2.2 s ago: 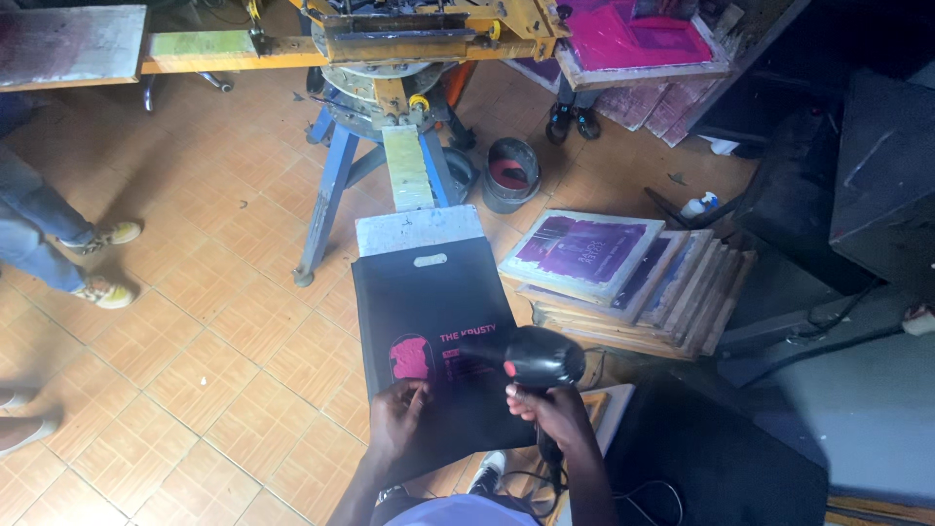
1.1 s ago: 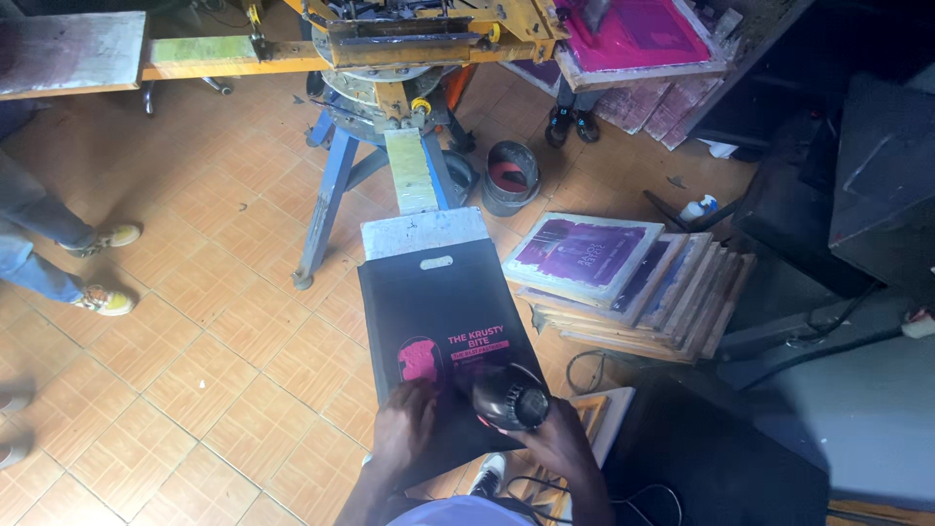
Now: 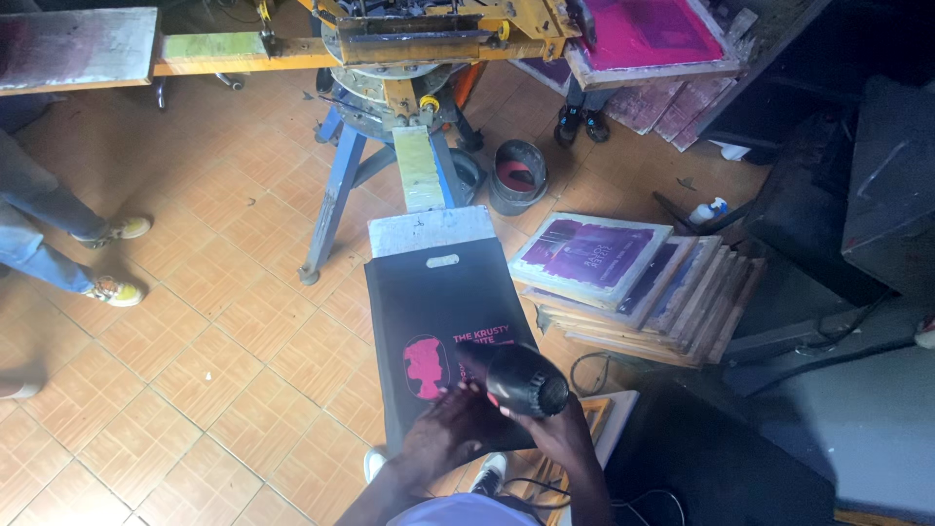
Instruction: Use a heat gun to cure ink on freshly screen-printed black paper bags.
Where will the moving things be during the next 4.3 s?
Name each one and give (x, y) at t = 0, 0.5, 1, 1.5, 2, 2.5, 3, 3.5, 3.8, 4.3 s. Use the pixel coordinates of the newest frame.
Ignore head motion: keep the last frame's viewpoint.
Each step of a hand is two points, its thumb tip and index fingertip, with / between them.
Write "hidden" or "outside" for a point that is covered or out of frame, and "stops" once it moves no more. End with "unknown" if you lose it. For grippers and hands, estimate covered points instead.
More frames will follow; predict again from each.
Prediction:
black hair dryer (heat gun): (516, 378) (516, 375) (516, 365) (495, 379) (500, 376) (495, 387) (518, 396) (530, 412) (540, 416) (577, 353)
left hand: (478, 447)/(482, 396) (447, 412)/(452, 410) (416, 381)/(423, 388) (417, 389)/(423, 395) (430, 384)/(440, 397) (437, 341)/(458, 338) (483, 332)/(499, 330) (508, 341)/(511, 349) (516, 363)/(535, 359) (527, 395)/(524, 364)
right hand: (498, 410)/(513, 373) (508, 408)/(525, 396) (501, 396)/(521, 394) (486, 415)/(505, 390) (481, 408)/(498, 368) (467, 416)/(471, 403) (490, 412)/(502, 396) (512, 413)/(533, 393) (526, 420)/(553, 398) (558, 377)/(577, 375)

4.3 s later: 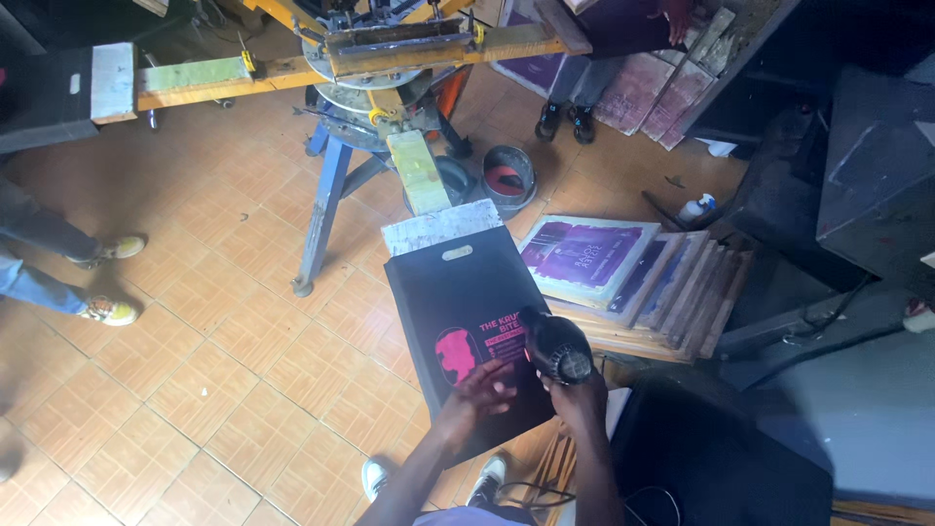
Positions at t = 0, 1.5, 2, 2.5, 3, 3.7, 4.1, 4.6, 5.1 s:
black hair dryer (heat gun): (557, 348) (553, 323) (566, 324) (536, 351) (537, 369) (473, 373) (472, 366) (478, 362) (481, 363)
left hand: (505, 391)/(503, 361) (491, 387)/(487, 358) (488, 370)/(484, 345) (444, 370)/(443, 333) (432, 380)/(431, 343) (404, 375)/(410, 357) (397, 384)/(401, 369) (394, 386)/(395, 374) (389, 385)/(385, 364)
right hand: (538, 373)/(557, 370) (538, 351)/(542, 357) (548, 352)/(548, 355) (526, 385)/(531, 376) (524, 405)/(534, 377) (465, 409)/(473, 379) (464, 399)/(472, 377) (468, 393)/(479, 367) (472, 397)/(473, 361)

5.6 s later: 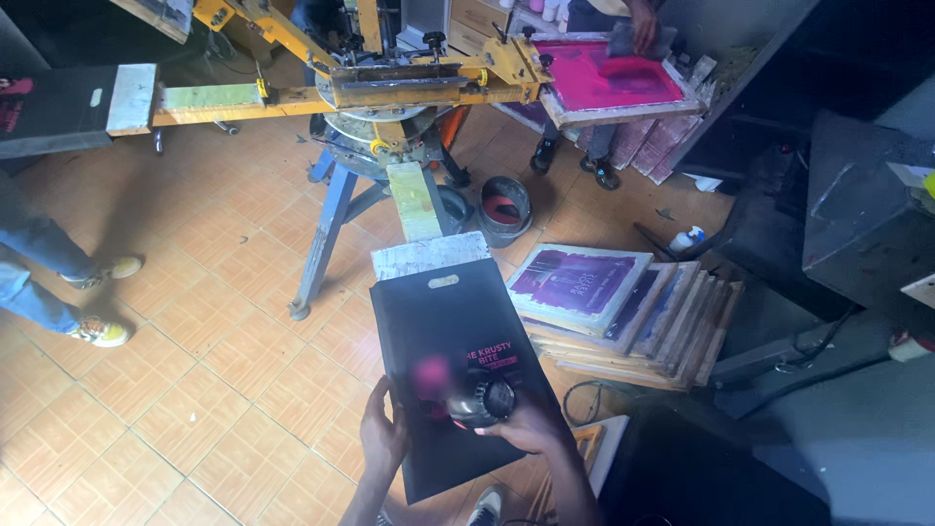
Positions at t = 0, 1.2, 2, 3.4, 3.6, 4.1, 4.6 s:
black hair dryer (heat gun): (478, 396) (492, 415) (501, 385) (502, 392) (503, 400) stops
left hand: (395, 403)/(393, 379) (396, 400)/(391, 376) (456, 420)/(425, 376) (399, 407)/(406, 401) (401, 409)/(410, 402) (397, 406)/(401, 398) (446, 436)/(437, 394)
right hand: (474, 434)/(478, 404) (492, 454)/(496, 402) (490, 417)/(506, 365) (477, 427)/(479, 413) (478, 432)/(480, 417) (487, 431)/(491, 409) (505, 419)/(514, 380)

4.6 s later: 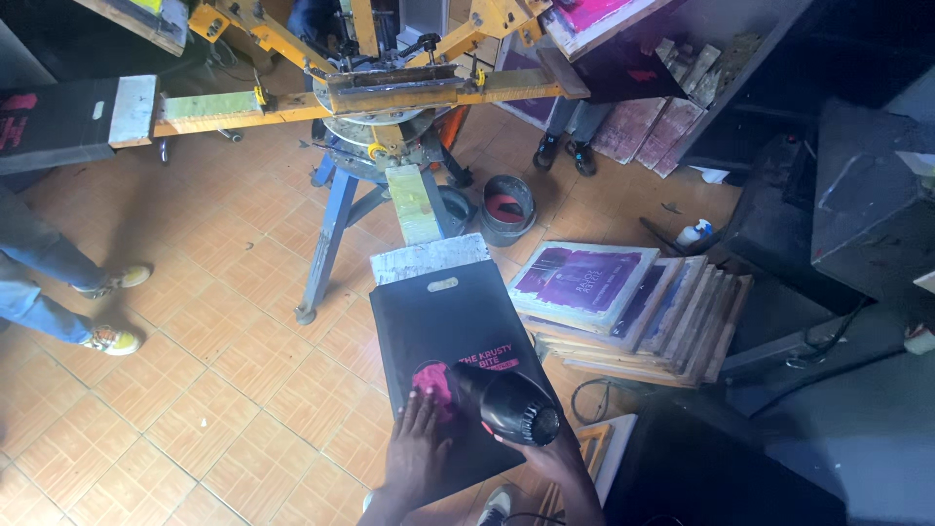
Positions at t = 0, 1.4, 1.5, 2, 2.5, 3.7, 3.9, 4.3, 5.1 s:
black hair dryer (heat gun): (510, 405) (514, 403) (523, 404) (545, 417) (559, 405) (516, 376) (520, 372) (521, 385) (540, 386)
left hand: (449, 441)/(440, 399) (473, 391)/(491, 399) (482, 388)/(485, 388) (504, 390)/(506, 392) (502, 406)/(502, 389) (444, 393)/(446, 388) (434, 397)/(437, 382) (427, 394)/(416, 370) (391, 396)/(390, 383)
right hand: (506, 425)/(515, 384) (492, 439)/(489, 437) (502, 440)/(491, 429) (508, 432)/(513, 411) (537, 417)/(564, 387) (502, 408)/(512, 396) (507, 400)/(524, 384) (504, 420)/(514, 392) (525, 417)/(546, 408)

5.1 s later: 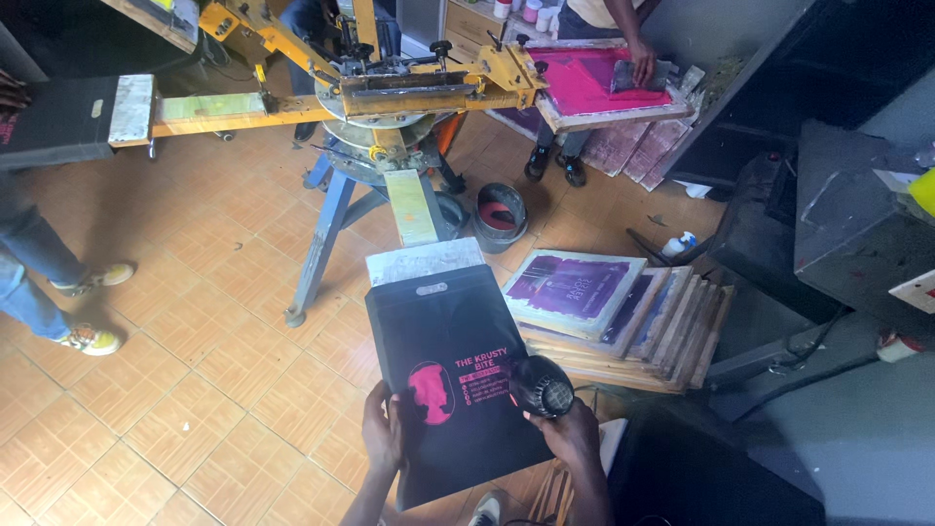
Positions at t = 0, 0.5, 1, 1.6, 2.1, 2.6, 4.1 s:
black hair dryer (heat gun): (539, 386) (553, 392) (486, 417) (463, 408) (459, 386) (460, 416) (485, 433)
left hand: (392, 394)/(390, 382) (389, 396)/(391, 390) (387, 403)/(383, 389) (377, 411)/(384, 395) (375, 419)/(382, 403) (368, 424)/(371, 407) (368, 415)/(370, 397)
right hand: (525, 416)/(545, 408) (539, 422)/(552, 412) (489, 442)/(501, 445) (470, 438)/(478, 436) (457, 413)/(468, 406) (447, 443)/(457, 405) (500, 453)/(494, 407)

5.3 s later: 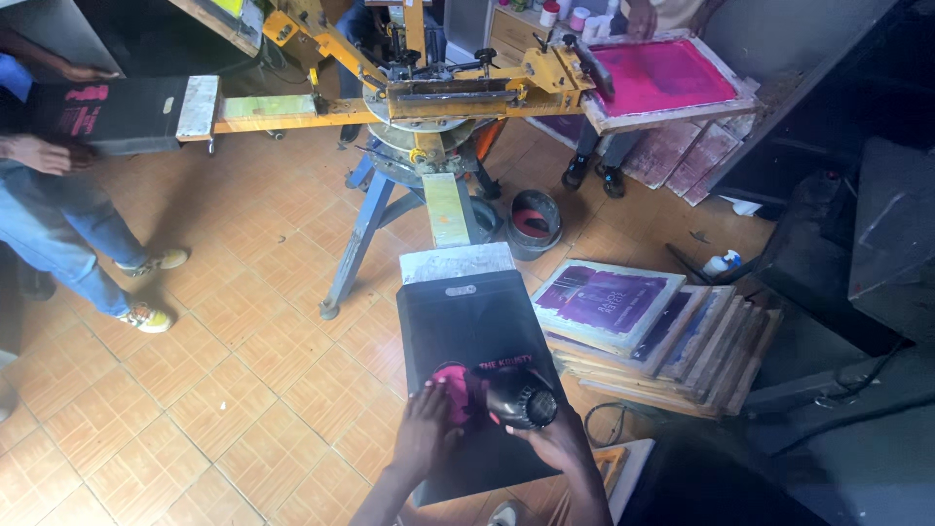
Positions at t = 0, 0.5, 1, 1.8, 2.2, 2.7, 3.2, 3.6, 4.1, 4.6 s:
black hair dryer (heat gun): (519, 399) (531, 396) (533, 400) (551, 394) (527, 405) (543, 408) (608, 417) (597, 376) (561, 375) (565, 372)
left hand: (458, 432)/(449, 388) (424, 400)/(427, 383) (484, 443)/(489, 427) (478, 420)/(481, 420) (468, 388)/(474, 382) (484, 380)/(494, 381) (520, 393)/(530, 393) (509, 407)/(502, 386) (443, 390)/(446, 374) (434, 384)/(435, 365)
right hand: (507, 429)/(533, 382) (512, 427)/(521, 410) (513, 436)/(521, 409) (531, 422)/(548, 381) (507, 436)/(511, 419) (518, 434)/(528, 406) (573, 427)/(576, 416) (579, 397)/(587, 393) (547, 399)/(567, 406) (549, 396)/(565, 404)

